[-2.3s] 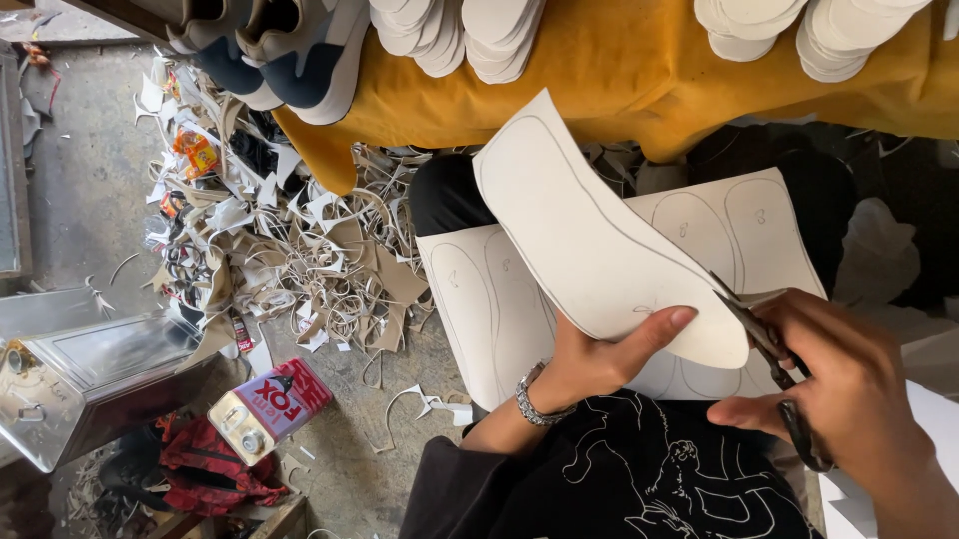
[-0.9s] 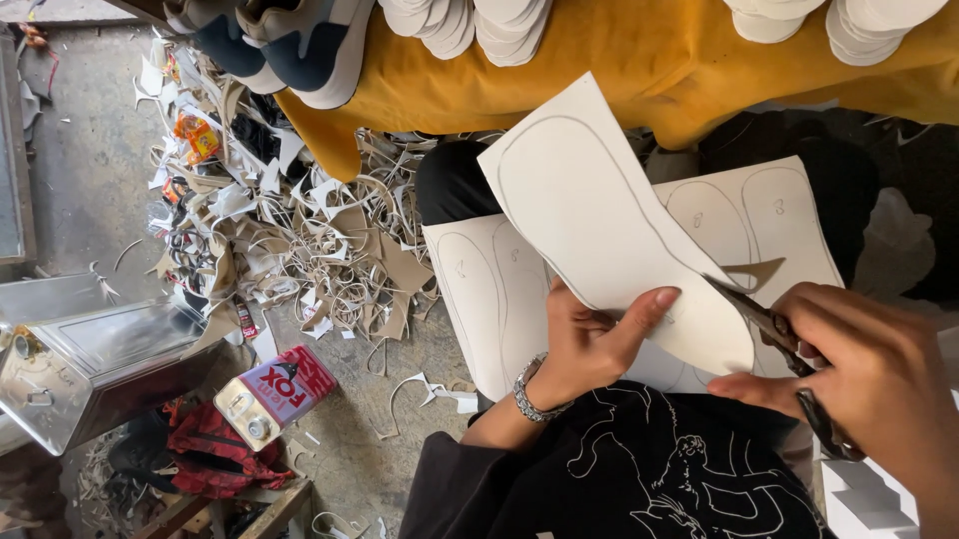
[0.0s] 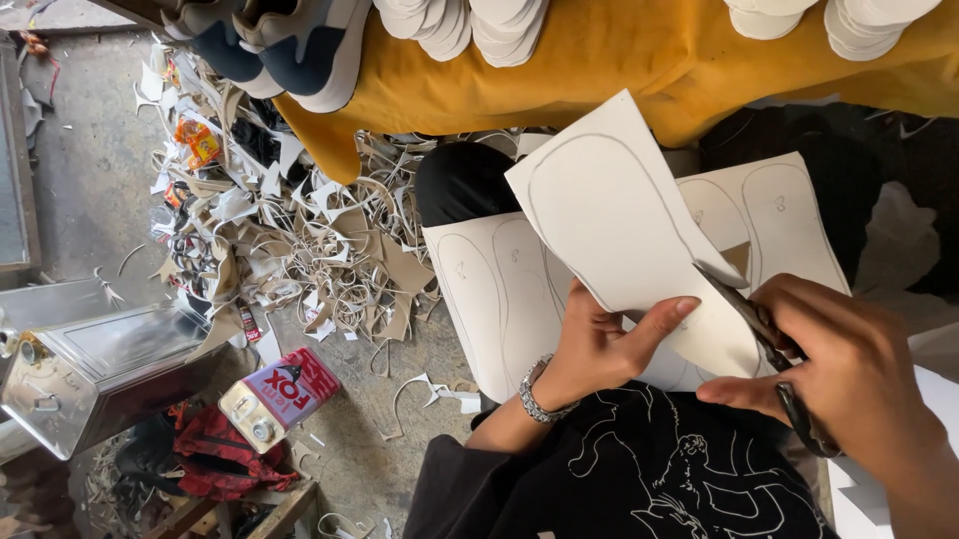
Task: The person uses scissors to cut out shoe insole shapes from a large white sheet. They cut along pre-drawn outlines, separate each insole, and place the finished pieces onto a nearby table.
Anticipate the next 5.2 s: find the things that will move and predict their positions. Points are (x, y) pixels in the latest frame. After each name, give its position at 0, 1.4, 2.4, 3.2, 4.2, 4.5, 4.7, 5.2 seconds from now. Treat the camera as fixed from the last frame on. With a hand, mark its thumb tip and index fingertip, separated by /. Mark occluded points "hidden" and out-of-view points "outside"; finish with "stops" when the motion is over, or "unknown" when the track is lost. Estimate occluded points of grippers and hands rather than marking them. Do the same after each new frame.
black-handled scissors: (773, 347) (744, 392) (751, 358) (759, 360) (758, 348) stops
white insole piece: (629, 237) (665, 274) (674, 322) (706, 357) (711, 377) (714, 379) (707, 379) (701, 385)
left hand: (691, 301)/(663, 339) (647, 291)/(649, 310) (682, 304)/(625, 337) (703, 289)/(617, 354) (708, 289)/(646, 340) (710, 293)/(656, 339) (715, 298)/(644, 349) (703, 290)/(623, 345)
right hand: (700, 393)/(771, 341) (735, 466)/(704, 384) (759, 330)/(739, 366) (753, 334)/(725, 358) (761, 333)/(750, 370) (750, 320)/(749, 368) (767, 339)/(765, 367) (747, 322)/(772, 368)

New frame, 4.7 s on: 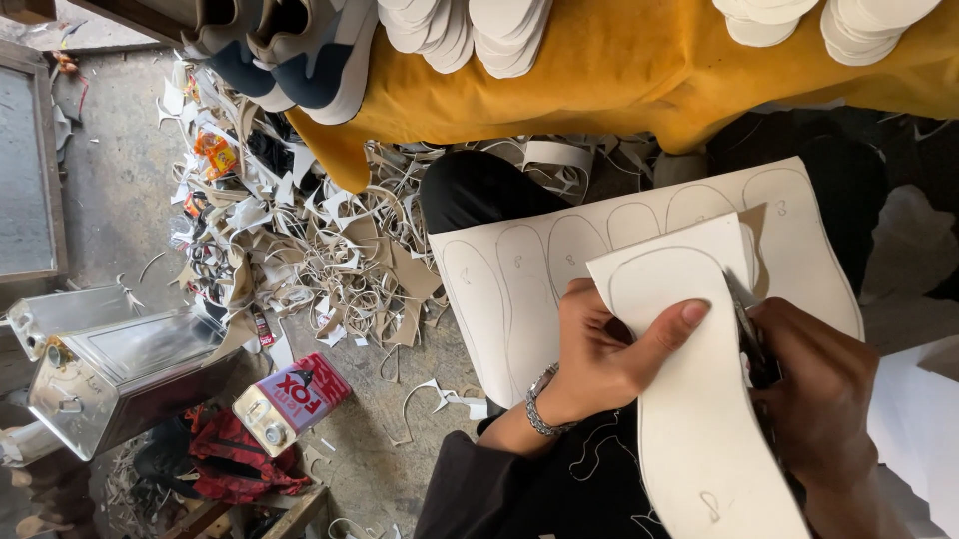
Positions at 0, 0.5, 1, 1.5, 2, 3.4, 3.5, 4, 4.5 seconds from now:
black-handled scissors: (755, 344) (756, 347) (769, 361) (776, 365) (782, 371) (798, 352) (778, 348) (770, 354) (770, 367)
white insole piece: (695, 383) (690, 389) (668, 385) (675, 343) (671, 350) (615, 345) (632, 341) (613, 349) (608, 351)
left hand: (702, 304)/(635, 354) (691, 296)/(615, 350) (687, 314)/(675, 337) (694, 317)/(658, 351) (699, 336)/(705, 327) (600, 305)/(630, 295) (624, 364)/(673, 296) (737, 311)/(735, 347) (735, 329)/(707, 351)
right hand: (762, 344)/(760, 372) (743, 328)/(768, 373) (688, 376)/(754, 350) (694, 399)/(766, 340) (708, 420)/(800, 366) (727, 394)/(777, 341) (708, 388)/(767, 342) (713, 408)/(738, 350) (700, 408)/(729, 329)

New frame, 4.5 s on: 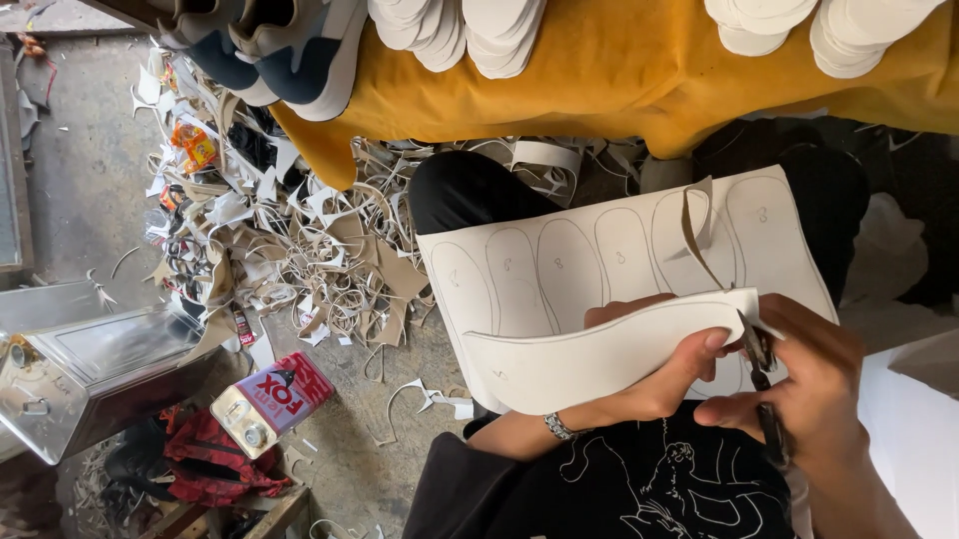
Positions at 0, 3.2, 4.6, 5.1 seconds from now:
white insole piece: (602, 356) (601, 302) (599, 249) (595, 251)
left hand: (730, 337)/(700, 357) (653, 306)/(702, 322) (683, 337)/(701, 316) (687, 320)/(685, 313)
right hand: (694, 415)/(721, 336) (725, 416)/(762, 374) (696, 409)/(762, 377) (685, 396)/(746, 360)

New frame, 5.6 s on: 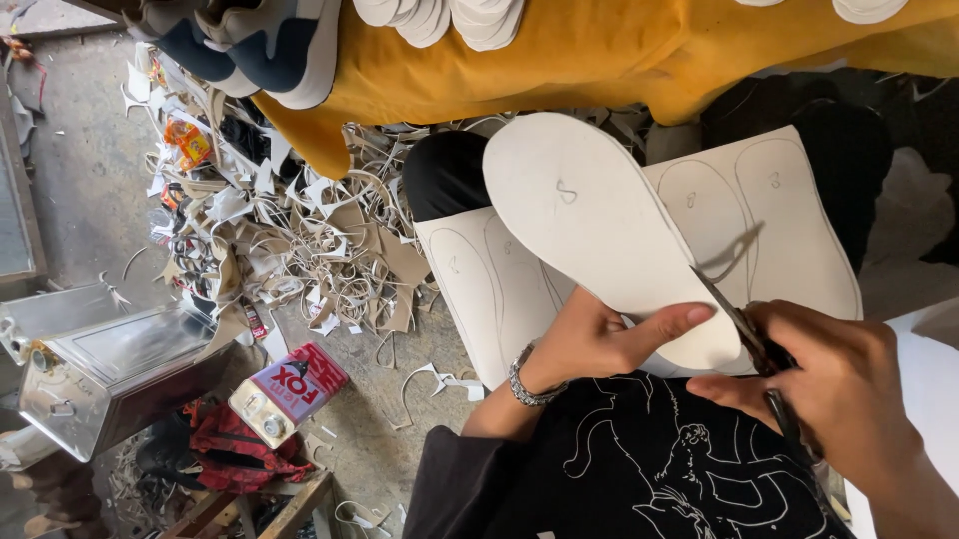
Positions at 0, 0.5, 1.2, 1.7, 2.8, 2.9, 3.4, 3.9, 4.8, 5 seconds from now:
black-handled scissors: (761, 359) (757, 381) (747, 371) (746, 358) (766, 358) (762, 360) (758, 348) (767, 344) (775, 253) (793, 215)
white insole piece: (607, 243) (589, 268) (600, 257) (617, 250) (649, 271) (649, 275) (646, 286) (664, 288) (680, 187) (672, 164)
white and tan offcut strips: hidden hidden hidden hidden hidden hidden (630, 193) (604, 199) (653, 287) (653, 287)
left hand: (706, 313)/(678, 331) (663, 281)/(618, 337) (672, 281)/(618, 339) (684, 289)/(671, 300) (693, 321)/(687, 306) (666, 309)/(662, 278) (661, 275)/(618, 328) (676, 289)/(658, 312) (691, 237)/(668, 174) (702, 204)/(660, 124)
right hand: (687, 383)/(759, 351) (678, 396)/(737, 358) (675, 399)/(727, 351) (679, 396)/(736, 352) (694, 384)/(759, 355) (691, 389)/(757, 355) (679, 384)/(750, 343) (695, 388)/(769, 340) (717, 260)/(726, 270) (770, 218)/(732, 212)

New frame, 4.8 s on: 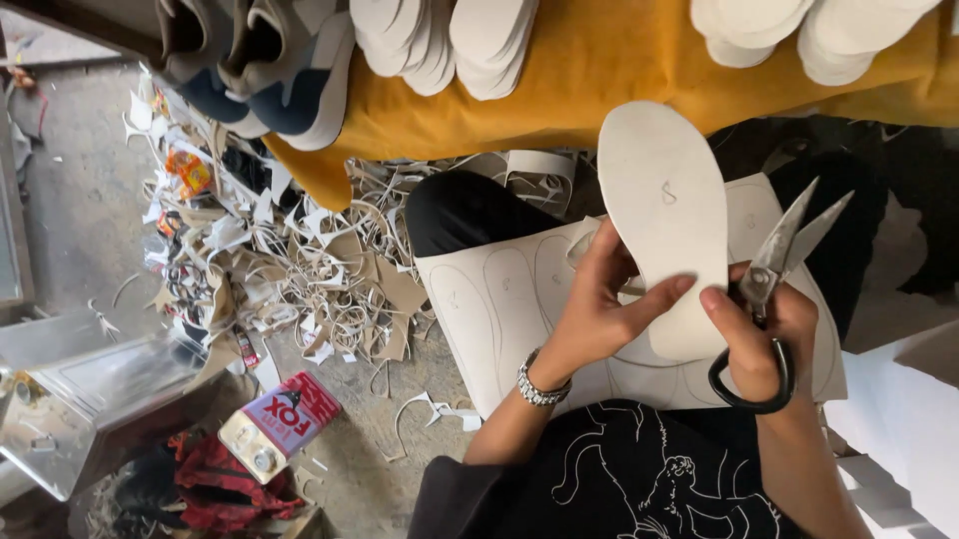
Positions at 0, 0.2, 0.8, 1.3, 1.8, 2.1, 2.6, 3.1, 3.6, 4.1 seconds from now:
black-handled scissors: (760, 290) (775, 256) (805, 243) (786, 250) (864, 261) (867, 250) (864, 252) (853, 250) (857, 254) outside
white insole piece: (670, 228) (661, 206) outside outside (842, 27) (842, 27) (842, 27) (842, 27) hidden hidden
large white sheet with insole outlines: (626, 302) (626, 302) (626, 302) (626, 302) (626, 302) (626, 302) (626, 302) (626, 302) (615, 302) (723, 255)
white and tan offcut strips: (584, 262) (584, 262) (584, 262) (584, 262) (584, 262) (660, 300) hidden hidden hidden hidden
left hand: (682, 278)/(659, 219) (691, 247)/(650, 174) outside outside (722, 316)/(718, 208) (642, 315)/(649, 285) (312, 327)/(314, 320) (634, 335)/(641, 284) (616, 258)/(579, 212) (740, 178)/(720, 151)
right hand: (707, 297)/(715, 305) (754, 259)/(718, 251) (854, 234)/(754, 220) (805, 235)/(731, 240) (908, 252)/(835, 236) (921, 238)/(868, 227) (900, 238)/(851, 232) (887, 232)/(838, 230) (892, 235)/(833, 235) outside

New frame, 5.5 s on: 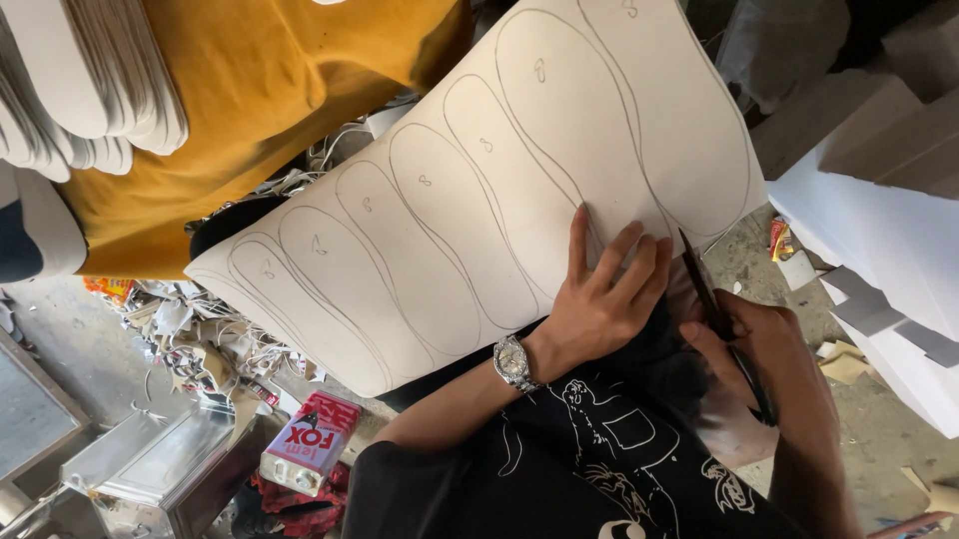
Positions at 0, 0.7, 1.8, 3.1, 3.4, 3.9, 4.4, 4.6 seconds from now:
black-handled scissors: (719, 322) (720, 310) (716, 300) (706, 278) (701, 275) (697, 267) (687, 259) (685, 257)
left hand: (656, 262)/(663, 247) (664, 272)/(665, 268) (654, 278)/(666, 265) (652, 279)/(666, 264) (652, 281)/(665, 267) (650, 282)/(659, 271) (634, 283)/(646, 287) (630, 285)/(644, 287)
right hand: (684, 326)/(700, 333) (686, 330)/(711, 318) (687, 316)/(705, 314) (672, 294)/(703, 300) (667, 293)/(696, 300) (665, 283)/(696, 298) (654, 260)/(674, 277) (659, 259)/(674, 280)

